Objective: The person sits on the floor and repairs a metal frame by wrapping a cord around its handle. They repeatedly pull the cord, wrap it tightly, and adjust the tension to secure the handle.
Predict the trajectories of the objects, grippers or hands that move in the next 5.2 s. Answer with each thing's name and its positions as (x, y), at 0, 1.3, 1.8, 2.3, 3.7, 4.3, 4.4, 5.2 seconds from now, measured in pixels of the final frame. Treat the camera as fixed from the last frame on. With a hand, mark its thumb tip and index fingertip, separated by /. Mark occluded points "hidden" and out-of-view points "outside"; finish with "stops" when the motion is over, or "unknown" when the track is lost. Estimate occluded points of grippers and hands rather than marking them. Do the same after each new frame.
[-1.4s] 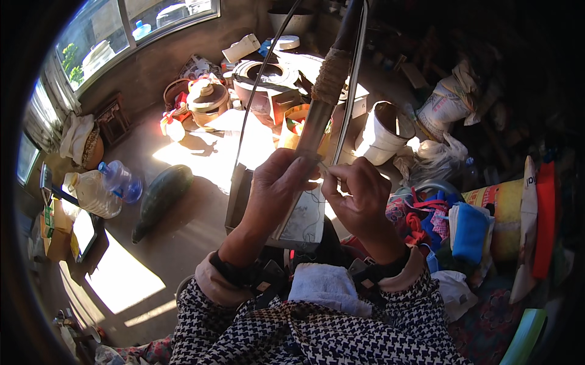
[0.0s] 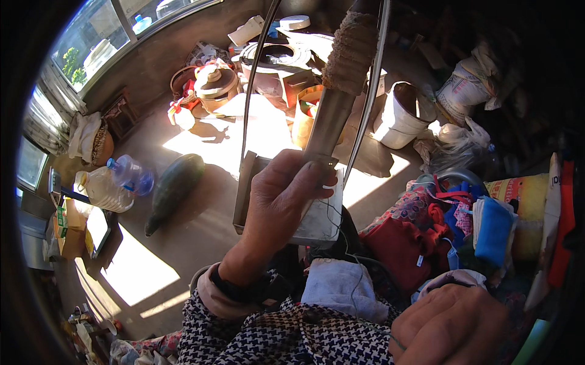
long-handled metal dustpan: (322, 144) (325, 141) (325, 138) (321, 140) (325, 139) (324, 140) (321, 140) (298, 152)
thin green wire: (347, 255) (341, 165) (340, 166) (343, 166) (336, 165) (344, 159) (342, 160) (322, 180)
left hand: (312, 163)/(325, 162) (320, 160)/(328, 159) (320, 159)/(327, 159) (328, 166)/(324, 155) (324, 167)/(324, 156) (325, 163)/(325, 153) (322, 163)/(322, 153) (300, 174)/(302, 169)
right hand: outside (348, 173)/(356, 170) (348, 172)/(355, 171) (351, 175)/(360, 175) (343, 169)/(350, 172) (350, 169)/(360, 165) (348, 169)/(355, 167) (333, 180)/(319, 171)

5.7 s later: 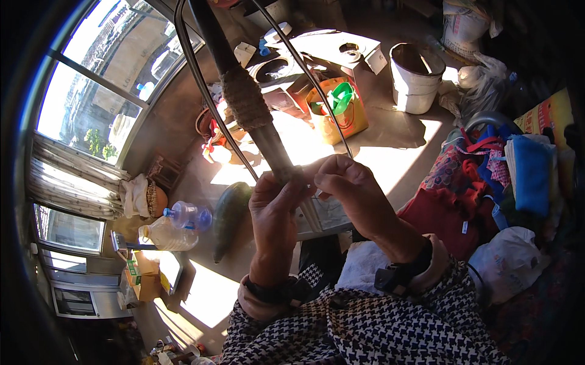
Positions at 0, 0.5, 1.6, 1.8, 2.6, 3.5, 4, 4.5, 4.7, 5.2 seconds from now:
long-handled metal dustpan: (279, 160) (286, 160) (283, 155) (285, 158) (276, 146) (273, 144) (277, 144) (286, 146) stops
left hand: (293, 179)/(292, 175) (298, 181)/(294, 177) (297, 178)/(295, 168) (299, 181)/(299, 171) (290, 164)/(288, 156) (291, 164)/(289, 159) (294, 166)/(292, 159) (298, 167)/(297, 160) stops
right hand: (320, 179)/(312, 176) (318, 178)/(310, 176) (297, 177)/(295, 170) (296, 179)/(295, 170) (307, 159)/(305, 158) (304, 156)/(304, 162) (306, 155)/(308, 161) (304, 155)/(307, 160) (305, 156)/(308, 161) (310, 154)/(317, 156)

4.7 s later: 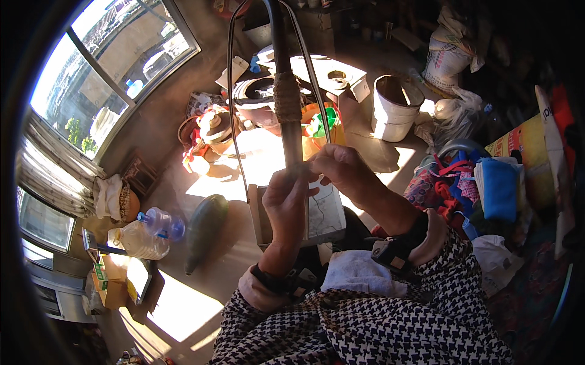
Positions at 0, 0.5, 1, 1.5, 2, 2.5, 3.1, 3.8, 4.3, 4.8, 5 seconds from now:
thin green wire: (309, 166) (313, 167) (314, 171) (311, 168) (311, 168) (311, 168) (312, 169) (311, 169) (327, 216) (331, 179) (326, 178)
right hand: (312, 164)/(312, 169) (317, 163)/(321, 165) (322, 173)/(326, 169) (320, 176)/(322, 172) (319, 174)/(323, 169) (318, 172)/(325, 169) (318, 170)/(323, 165) (320, 171)/(322, 167) (384, 326)/(371, 323) (419, 259)/(399, 259) (418, 251)/(399, 253)

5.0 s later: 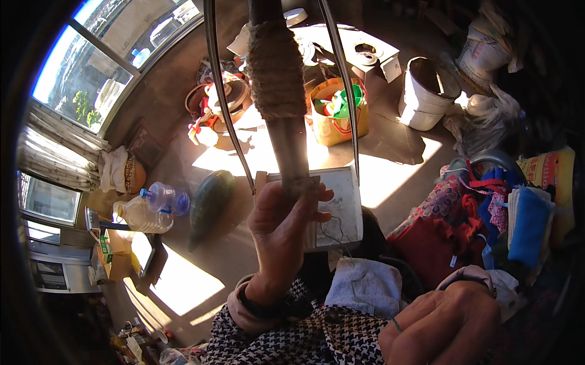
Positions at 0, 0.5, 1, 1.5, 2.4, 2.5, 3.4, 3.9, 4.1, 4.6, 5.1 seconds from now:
long-handled metal dustpan: (293, 162) (297, 163) (305, 167) (309, 166) (316, 127) (330, 112) (413, 96) (384, 114) (376, 117) (360, 113) (350, 115)
thin green wire: (347, 248) (378, 194) (330, 189) (329, 184) (383, 149) (413, 147) (436, 120) (394, 116) (385, 119) (368, 118) hidden
left hand: (309, 193)/(309, 180) (313, 194)/(312, 182) (317, 196)/(312, 184) (319, 198)/(315, 185) (330, 148)/(329, 140) (343, 130)/(343, 125) (420, 105)/(420, 105) (390, 123)/(389, 123) (382, 126)/(381, 126) (366, 119)/(365, 119) (355, 122)/(355, 120)
right hand: outside (373, 264)/(377, 256) (339, 196)/(342, 192) (333, 199)/(337, 190) (395, 157)/(395, 145) (424, 141)/(423, 129) (446, 112)/(444, 108) (399, 116)/(400, 115) (390, 120)/(391, 118) (372, 119)/(373, 118) (360, 117)/(362, 115)

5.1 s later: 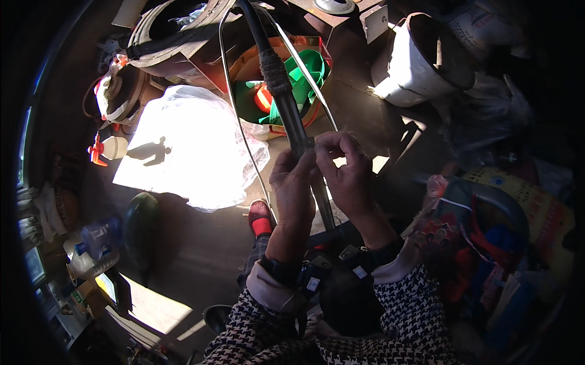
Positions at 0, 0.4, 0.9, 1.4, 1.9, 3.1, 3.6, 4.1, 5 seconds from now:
long-handled metal dustpan: (297, 135) (297, 135) (301, 137) (302, 139) (307, 143) (350, 215) (354, 238) (381, 237) (370, 233)
left hand: (309, 152)/(307, 147) (309, 153)/(307, 148) (314, 154)/(310, 151) (315, 156)/(312, 153) (322, 157)/(320, 153) (354, 237)/(352, 233) (357, 261)/(362, 251) (363, 265)/(363, 258) (352, 252)/(351, 246)
right hand: (320, 148)/(324, 144) (319, 149)/(324, 144) (322, 149)/(328, 147) (324, 154)/(327, 149) (352, 138)/(353, 128) (361, 252)/(364, 248) (369, 280)/(370, 277) (372, 287)/(372, 286) (362, 233)/(364, 210)

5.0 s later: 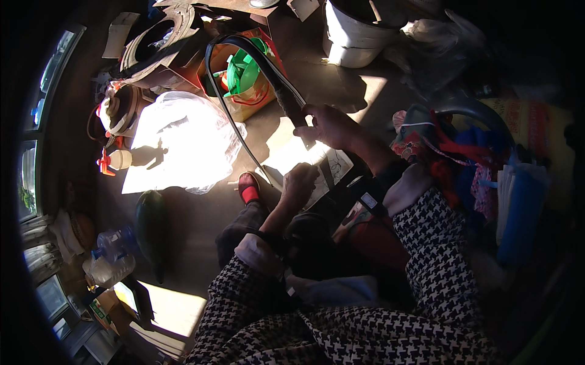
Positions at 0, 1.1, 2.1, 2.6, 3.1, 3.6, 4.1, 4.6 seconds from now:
long-handled metal dustpan: (307, 137) (287, 80) (223, 57) (130, 318) (151, 242) (136, 232) (126, 208) (186, 175)
thin green wire: hidden hidden (244, 81) (213, 245) (191, 220) (172, 194) (157, 169) (413, 176)
left hand: (316, 177)/(314, 173) (242, 129)/(251, 109) (263, 140)/(261, 123) (261, 309)/(255, 298) (219, 248)/(214, 216) (234, 230)/(214, 212) (217, 264)/(197, 243) (253, 239)/(241, 248)
right hand: (294, 133)/(298, 120) outside outside unknown

